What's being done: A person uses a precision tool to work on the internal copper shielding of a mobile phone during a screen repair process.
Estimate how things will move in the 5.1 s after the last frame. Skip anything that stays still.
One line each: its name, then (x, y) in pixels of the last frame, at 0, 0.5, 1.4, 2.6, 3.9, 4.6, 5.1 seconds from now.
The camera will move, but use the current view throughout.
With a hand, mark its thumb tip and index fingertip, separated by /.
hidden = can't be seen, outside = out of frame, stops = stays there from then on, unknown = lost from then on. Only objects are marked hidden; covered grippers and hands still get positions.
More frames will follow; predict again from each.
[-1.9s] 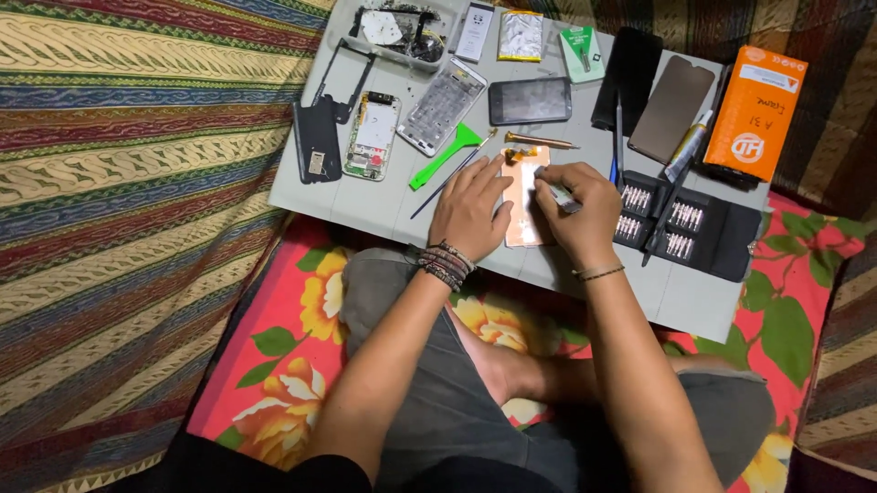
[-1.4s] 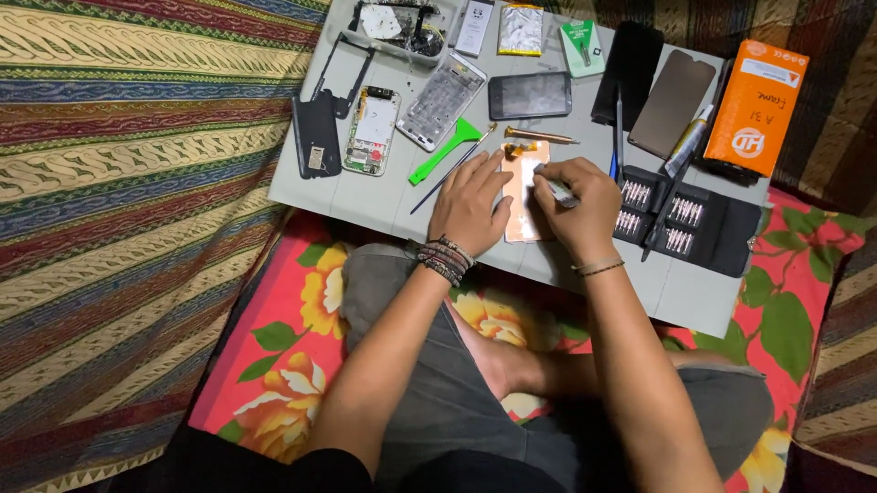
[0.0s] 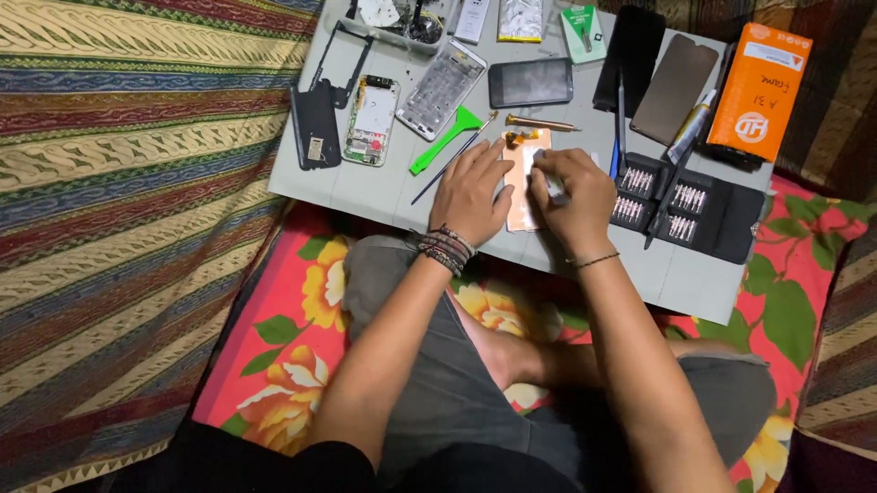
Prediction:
flat metal pry tool: (552, 179) (567, 170) (548, 169) (527, 214) (543, 206) (546, 195) (552, 188)
left hand: (512, 186)/(511, 163) (510, 185)/(509, 164) (526, 175)/(523, 159) (514, 192)/(518, 216) (509, 203)/(511, 165) stops
right hand: (533, 175)/(535, 169) (548, 152)/(544, 161) (555, 174)/(556, 132) (529, 258)/(554, 213) (530, 196)/(534, 196) (532, 188)/(545, 169) (537, 183)/(548, 172)

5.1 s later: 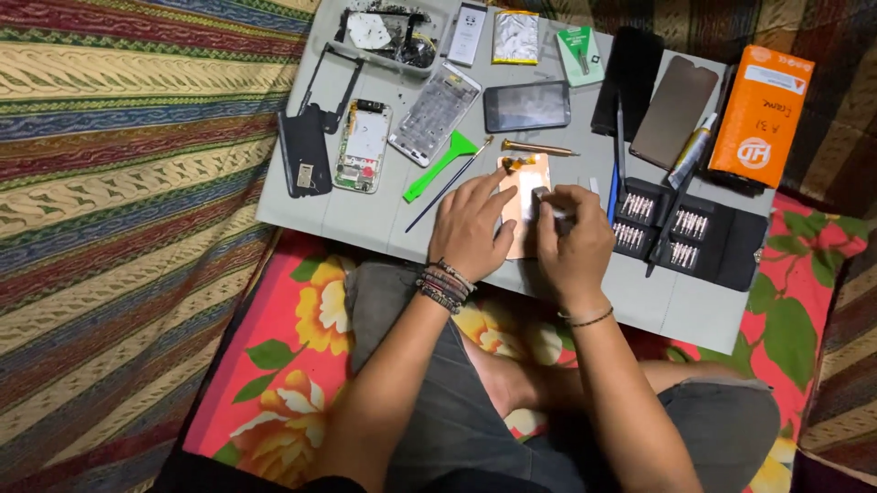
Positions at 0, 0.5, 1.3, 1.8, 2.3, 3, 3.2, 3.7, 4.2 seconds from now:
flat metal pry tool: (556, 210) (554, 207) (550, 202) (548, 204) (547, 203) (551, 193) (550, 197) (554, 203) (555, 203)
right hand: (541, 204)/(552, 193) (540, 200)/(553, 186) (538, 195)/(554, 175) (532, 199)/(547, 180) (533, 196)/(547, 179) (540, 189)/(556, 165) (539, 193)/(555, 169) (543, 200)/(560, 178) (546, 200)/(561, 180)

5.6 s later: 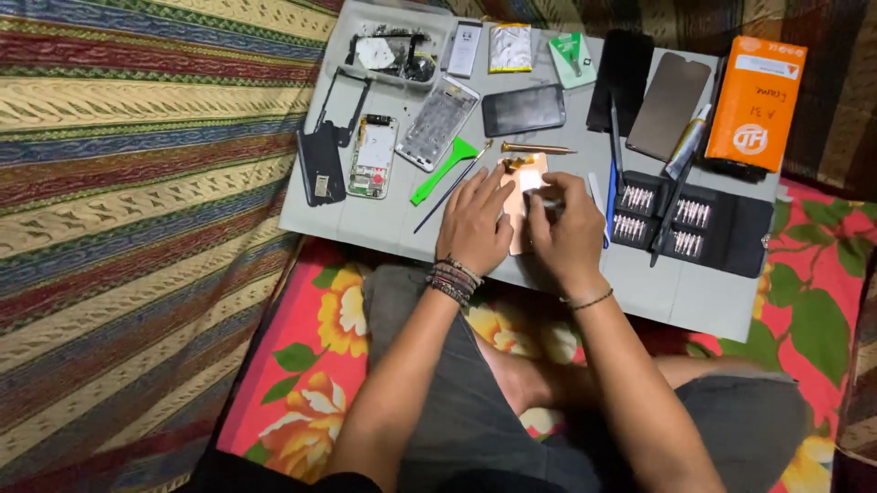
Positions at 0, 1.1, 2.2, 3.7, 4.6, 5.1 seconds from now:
flat metal pry tool: (548, 204) (560, 233) (553, 227) (545, 214) (540, 199) (546, 200)
right hand: (534, 197)/(544, 179) (547, 224)/(557, 215) (539, 217)/(547, 209) (533, 210)/(545, 192) (530, 197)/(543, 179) (534, 192)/(571, 150)

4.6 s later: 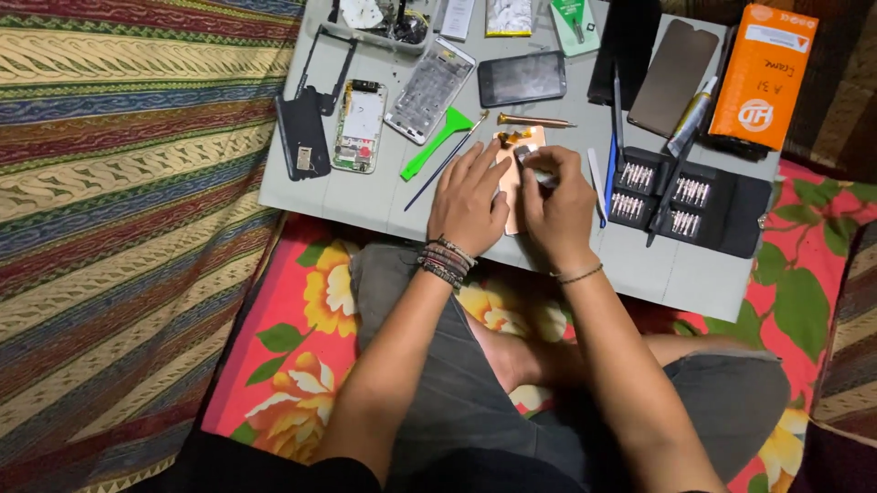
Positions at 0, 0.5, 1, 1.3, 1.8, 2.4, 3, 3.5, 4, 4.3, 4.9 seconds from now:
flat metal pry tool: (540, 173) (547, 173) (540, 177) (547, 181) (549, 179) (551, 180) (549, 177) (543, 191) stops
right hand: (529, 170)/(544, 151) (534, 165)/(576, 119) (525, 166)/(605, 111) (533, 172)/(603, 121) (534, 173)/(561, 135) (532, 170)/(543, 180) (531, 166)/(541, 172) (528, 179)/(534, 183) (525, 178)/(528, 183) (526, 179)/(530, 182) (534, 175)/(537, 180)

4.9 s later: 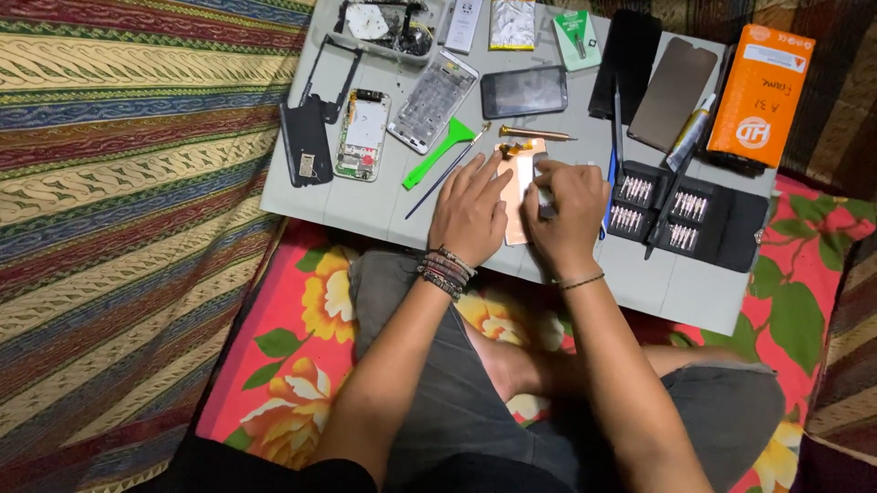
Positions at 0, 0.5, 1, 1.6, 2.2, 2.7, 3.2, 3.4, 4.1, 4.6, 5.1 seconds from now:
flat metal pry tool: (544, 196) (542, 194) (540, 197) (537, 197) (538, 199) (540, 200) (549, 216) (545, 216) (551, 236) stops
right hand: (533, 185)/(536, 190) (533, 189)/(533, 194) (533, 189)/(532, 194) (525, 189)/(528, 193) (520, 190)/(525, 193) (524, 190)/(527, 194) (518, 202)/(530, 200) (524, 210)/(531, 202) (533, 216)/(534, 219) (531, 207)/(536, 213) (535, 214)/(537, 219)

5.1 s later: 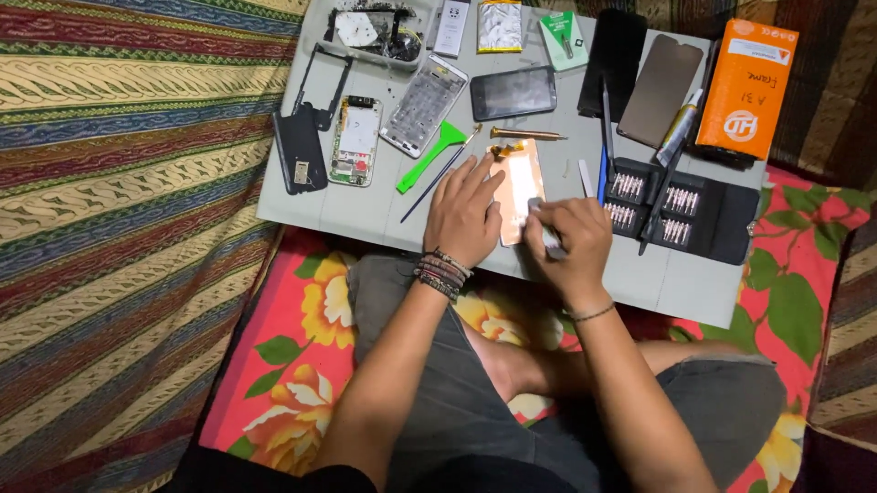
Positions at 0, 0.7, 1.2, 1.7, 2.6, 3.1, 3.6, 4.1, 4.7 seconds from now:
flat metal pry tool: (548, 234) (544, 244) (541, 224) (541, 216) (535, 198) (525, 190) (532, 190) (536, 185) (539, 185)
right hand: (530, 215)/(532, 219) (526, 223)/(529, 224) (521, 210)/(528, 207) (520, 206)/(526, 202) (515, 181)/(520, 178) (506, 179)/(513, 176) (513, 177)/(519, 174) (516, 173)/(524, 168) (520, 178)/(526, 176)

